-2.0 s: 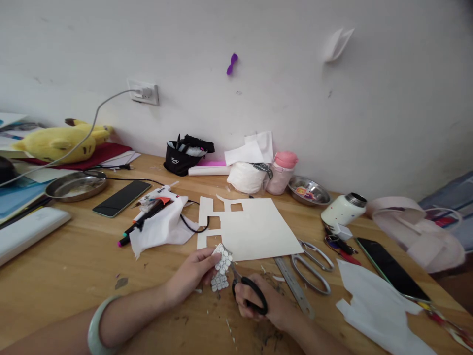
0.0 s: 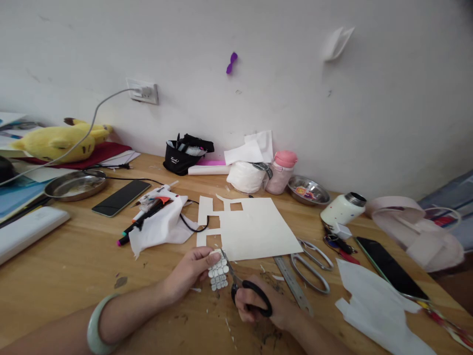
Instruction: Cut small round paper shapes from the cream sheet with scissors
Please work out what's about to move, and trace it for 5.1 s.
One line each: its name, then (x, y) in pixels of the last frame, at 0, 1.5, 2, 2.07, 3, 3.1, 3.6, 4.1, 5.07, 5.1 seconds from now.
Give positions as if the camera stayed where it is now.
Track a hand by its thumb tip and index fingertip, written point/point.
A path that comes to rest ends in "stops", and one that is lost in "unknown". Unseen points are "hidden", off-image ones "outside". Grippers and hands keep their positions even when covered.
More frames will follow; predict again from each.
small paper cutout with circle pattern: (218, 263) (222, 264) (220, 267) (220, 267) (225, 269) (225, 269) (222, 273) (223, 277) (219, 264) (219, 264)
left hand: (222, 253)/(217, 270) (220, 258)/(215, 275) (221, 260)/(213, 277) (221, 260)/(212, 277) (226, 261)/(216, 283) (225, 261)/(216, 282) (223, 264)/(216, 282) (225, 268)/(213, 287) (223, 257)/(217, 270) (223, 257)/(217, 271)

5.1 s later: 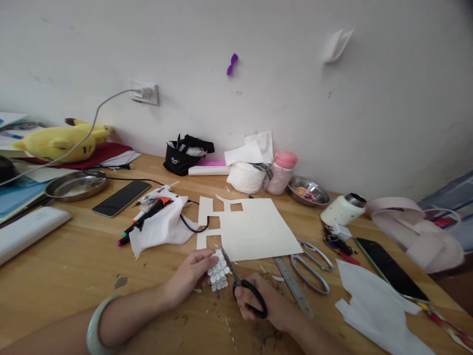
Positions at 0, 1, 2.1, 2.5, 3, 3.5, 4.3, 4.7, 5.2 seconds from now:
small paper cutout with circle pattern: (219, 264) (216, 271) (216, 262) (217, 261) (214, 257) (215, 259) (215, 259) (214, 258) (214, 255)

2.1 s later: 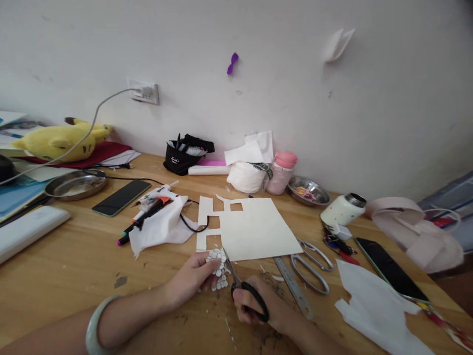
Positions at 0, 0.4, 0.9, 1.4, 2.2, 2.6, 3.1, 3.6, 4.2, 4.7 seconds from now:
left hand: (224, 257)/(216, 277) (226, 258)/(218, 277) (221, 252)/(215, 270) (223, 255)/(215, 273) (223, 256)/(215, 274) (223, 254)/(215, 272) (222, 251)/(215, 269) (221, 249)/(213, 268) (222, 251)/(215, 271) (224, 255)/(217, 275)
right hand: (231, 296)/(245, 313) (230, 291)/(243, 313) (227, 293)/(246, 311) (232, 292)/(244, 312) (230, 295)/(246, 312) (229, 295)/(245, 314) (229, 298)/(248, 315) (228, 297)/(248, 314) (230, 294)/(245, 311) (228, 291)/(242, 302)

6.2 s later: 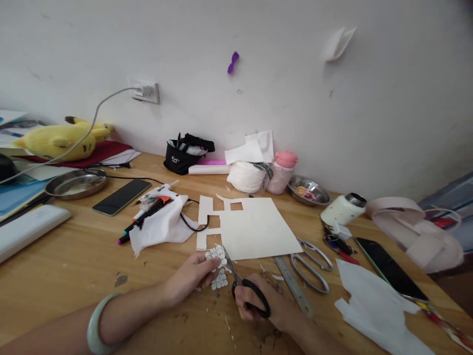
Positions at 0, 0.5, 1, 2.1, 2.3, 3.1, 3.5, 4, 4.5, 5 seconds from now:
left hand: (222, 257)/(210, 278) (224, 259)/(213, 279) (222, 256)/(211, 277) (219, 253)/(212, 270) (219, 251)/(210, 269) (225, 261)/(217, 282) (220, 255)/(210, 273) (222, 256)/(211, 276) (221, 254)/(215, 278) (228, 264)/(219, 294)

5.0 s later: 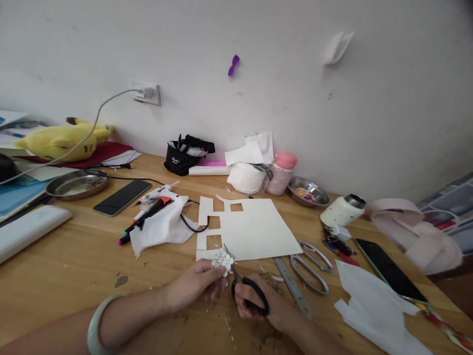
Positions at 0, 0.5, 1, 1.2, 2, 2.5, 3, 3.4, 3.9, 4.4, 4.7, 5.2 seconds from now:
left hand: (228, 265)/(220, 294) (227, 262)/(222, 288) (223, 253)/(217, 275) (223, 253)/(215, 275) (224, 264)/(212, 285) (224, 264)/(212, 285) (224, 263)/(214, 282) (223, 263)/(213, 280) (223, 263)/(214, 279) (225, 262)/(220, 282) stops

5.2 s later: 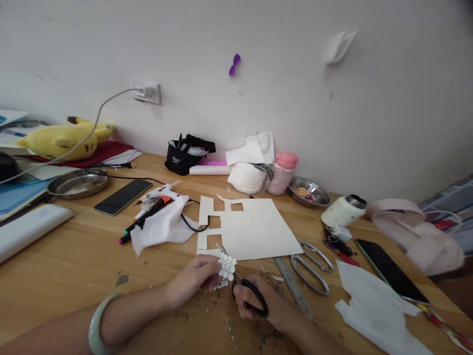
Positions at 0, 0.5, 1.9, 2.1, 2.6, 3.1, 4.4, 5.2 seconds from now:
black-handled scissors: (239, 282) (239, 281) (240, 281) (240, 280) (247, 264) (251, 263) (248, 266) (251, 263)
left hand: (225, 263)/(221, 283) (223, 260)/(218, 280) (223, 254)/(213, 270) (223, 255)/(214, 272) (227, 258)/(222, 271) (233, 279)/(233, 272) (234, 290)/(232, 277) (230, 268)/(228, 269)
right hand: (231, 287)/(245, 307) (231, 287)/(244, 304) (233, 286)/(246, 309) (232, 284)/(246, 306) (239, 267)/(241, 286) (237, 274)/(238, 278) (234, 275)/(237, 283) (238, 270)/(239, 278)

